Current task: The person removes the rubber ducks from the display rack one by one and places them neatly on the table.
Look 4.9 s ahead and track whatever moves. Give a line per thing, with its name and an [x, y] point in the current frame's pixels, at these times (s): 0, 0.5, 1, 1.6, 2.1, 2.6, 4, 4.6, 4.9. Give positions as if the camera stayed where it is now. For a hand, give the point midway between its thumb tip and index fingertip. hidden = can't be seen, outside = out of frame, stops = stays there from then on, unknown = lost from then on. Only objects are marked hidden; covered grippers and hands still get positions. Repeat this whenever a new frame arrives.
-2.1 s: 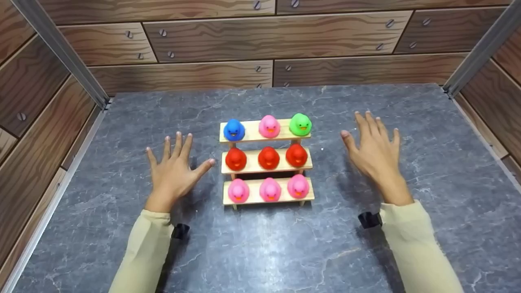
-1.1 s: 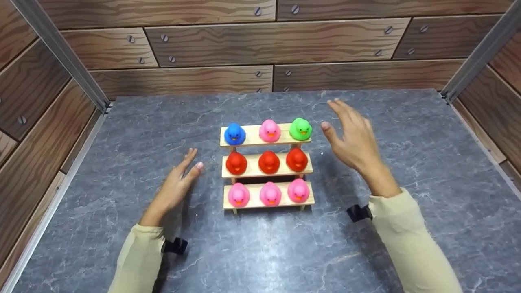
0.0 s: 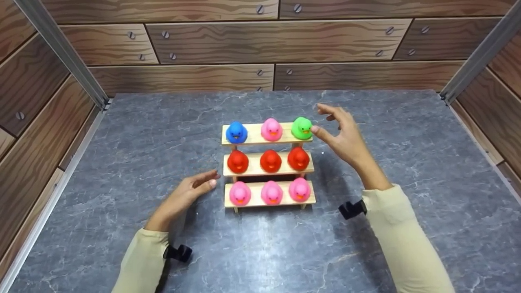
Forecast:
green rubber duck: [302, 129] [302, 129] [302, 129] [302, 128] [302, 128] [306, 127] [331, 138] [330, 149] [328, 152]
left hand: [225, 179] [233, 188] [235, 196] stops
right hand: [320, 123] [319, 125] [315, 128] [310, 131] [311, 132] [315, 131] [339, 141] [338, 150] [337, 154]

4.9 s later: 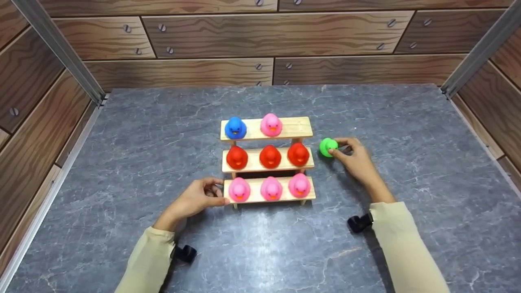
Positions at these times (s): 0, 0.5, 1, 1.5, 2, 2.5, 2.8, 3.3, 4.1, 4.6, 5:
right hand: [337, 149] [336, 153] [335, 154] [335, 155] [341, 147] [340, 139] [331, 136] [313, 132] [293, 130] [283, 129] [279, 130]

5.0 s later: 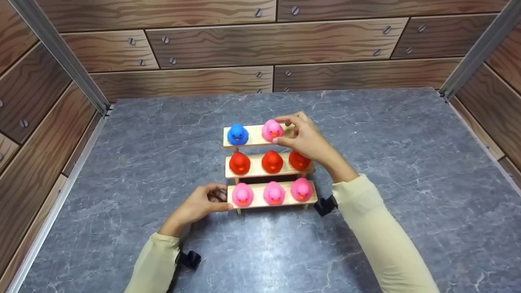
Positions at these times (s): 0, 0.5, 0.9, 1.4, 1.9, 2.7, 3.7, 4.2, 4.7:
pink rubber duck: [273, 131] [272, 131] [272, 131] [274, 132] [289, 125] [334, 123] [356, 136] [356, 145] [354, 152]
right hand: [280, 135] [280, 136] [279, 136] [281, 137] [298, 131] [341, 129] [363, 142] [363, 150] [362, 157]

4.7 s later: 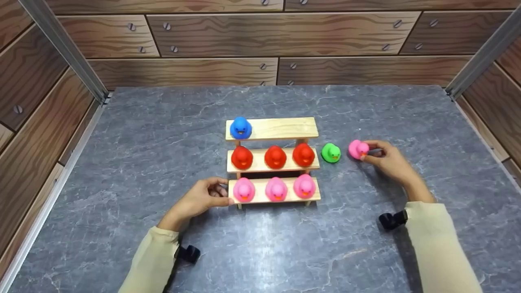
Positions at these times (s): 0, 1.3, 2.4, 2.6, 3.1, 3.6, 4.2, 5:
right hand: [366, 154] [367, 156] [354, 131] [342, 129] [317, 125] [290, 122] [263, 127] [248, 131]

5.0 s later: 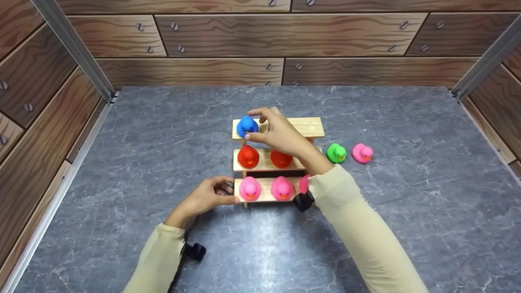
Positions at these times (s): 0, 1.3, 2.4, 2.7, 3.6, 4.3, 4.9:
blue rubber duck: [247, 128] [249, 128] [290, 114] [307, 112] [355, 107] [390, 124] [395, 140]
right hand: [254, 131] [255, 133] [297, 121] [314, 119] [362, 114] [395, 131] [398, 145]

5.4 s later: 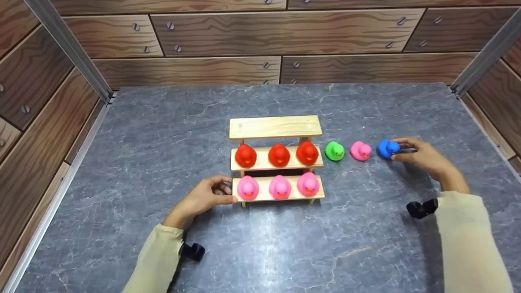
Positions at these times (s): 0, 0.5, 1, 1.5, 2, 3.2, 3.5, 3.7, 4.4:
right hand: [394, 152] [393, 156] [390, 156] [397, 151] [399, 143] [326, 157] [319, 157] [316, 156] [314, 159]

